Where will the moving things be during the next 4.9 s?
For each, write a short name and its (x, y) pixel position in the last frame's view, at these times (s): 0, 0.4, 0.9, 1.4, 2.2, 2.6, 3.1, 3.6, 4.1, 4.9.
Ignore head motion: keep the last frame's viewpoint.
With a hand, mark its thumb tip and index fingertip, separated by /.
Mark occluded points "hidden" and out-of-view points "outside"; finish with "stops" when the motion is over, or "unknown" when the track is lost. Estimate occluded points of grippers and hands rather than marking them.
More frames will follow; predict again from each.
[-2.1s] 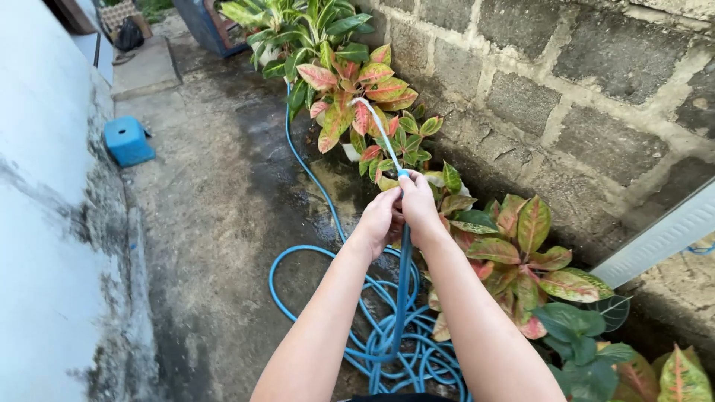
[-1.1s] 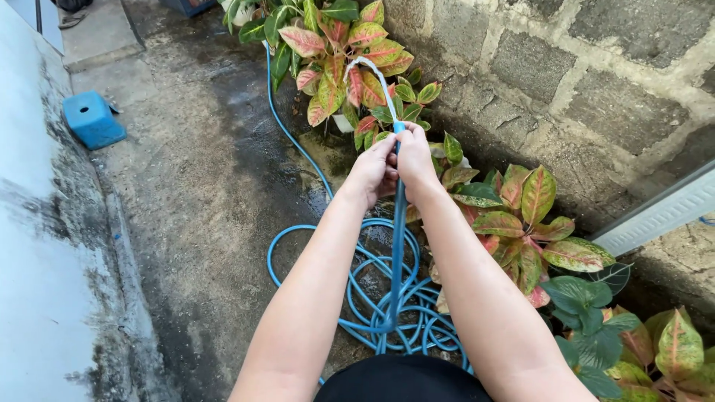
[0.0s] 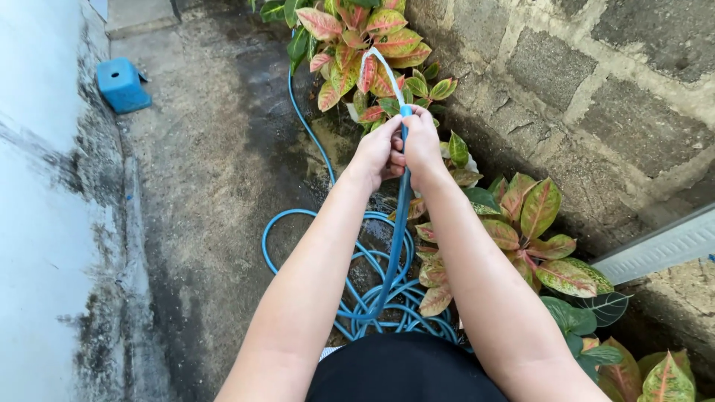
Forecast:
blue garden hose: (400, 229) (404, 223) (415, 231) (418, 235) (419, 239) (423, 239) (421, 239) (418, 240) (422, 246) (430, 255)
left hand: (396, 115)/(398, 142) (397, 113)/(402, 138) (391, 130)/(398, 131) (394, 135)/(405, 138) (402, 138)/(411, 145) (402, 140)/(412, 143) (403, 139)/(411, 141) (399, 139)/(409, 142) (404, 147)/(413, 150) (410, 163)/(419, 171)
right hand: (406, 117)/(402, 109) (409, 115)/(403, 109) (420, 130)/(413, 125) (426, 136)/(419, 130) (429, 143)/(422, 137) (429, 146)/(422, 140) (427, 146)/(420, 141) (420, 149)/(411, 142) (426, 157)/(418, 153) (441, 168)/(435, 162)

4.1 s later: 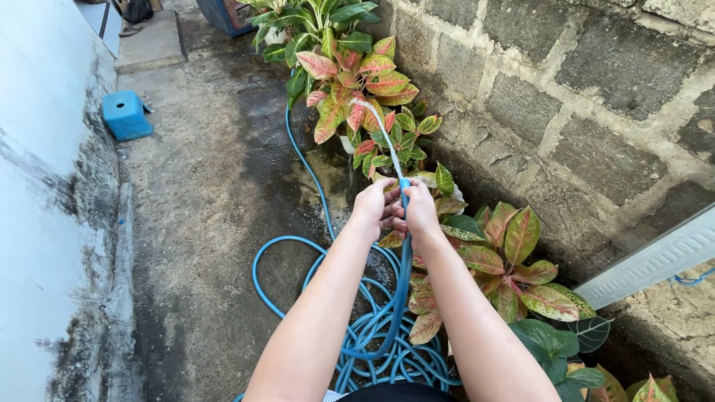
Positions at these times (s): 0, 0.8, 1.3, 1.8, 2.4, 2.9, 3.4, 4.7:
blue garden hose: (403, 275) (412, 284) (421, 294) (423, 296) (397, 310) (365, 327) (365, 334) (445, 340)
left hand: (387, 179)/(396, 182) (393, 194)/(402, 202) (404, 201)/(411, 203) (409, 205)/(417, 209) (393, 216)/(401, 218) (369, 227)/(380, 229) (368, 233)/(379, 236) (411, 231)/(421, 232)
right hand: (407, 189)/(400, 185) (422, 200)/(417, 194) (432, 211)/(427, 209) (432, 215)/(428, 208) (413, 225)/(410, 220) (390, 236)/(388, 232) (393, 242)/(391, 233) (459, 244)/(450, 236)

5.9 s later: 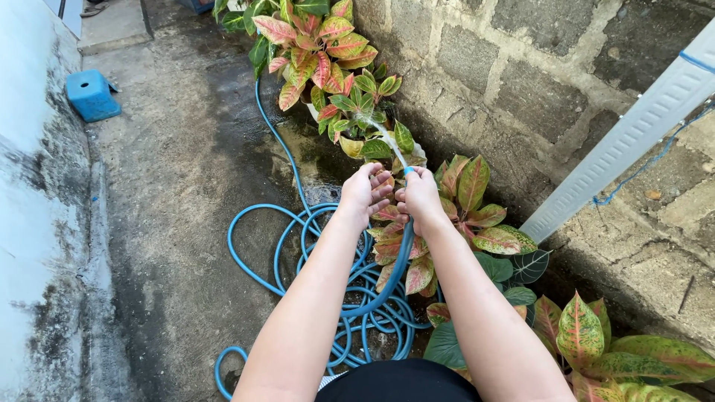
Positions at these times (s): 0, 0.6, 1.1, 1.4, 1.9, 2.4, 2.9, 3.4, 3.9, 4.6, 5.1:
left hand: (372, 165)/(382, 166) (376, 165)/(385, 166) (375, 164)/(386, 171) (372, 163)/(383, 184) (372, 169)/(387, 176) stops

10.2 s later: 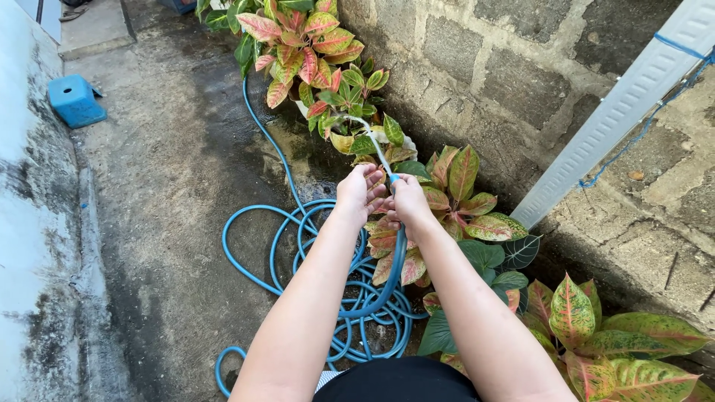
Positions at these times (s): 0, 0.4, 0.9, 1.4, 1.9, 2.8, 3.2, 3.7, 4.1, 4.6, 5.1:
right hand: (396, 182)/(390, 179) (399, 183)/(396, 179) (396, 179)/(392, 178) (398, 180)/(393, 179) (401, 177)/(395, 175) (395, 173)/(390, 170) stops

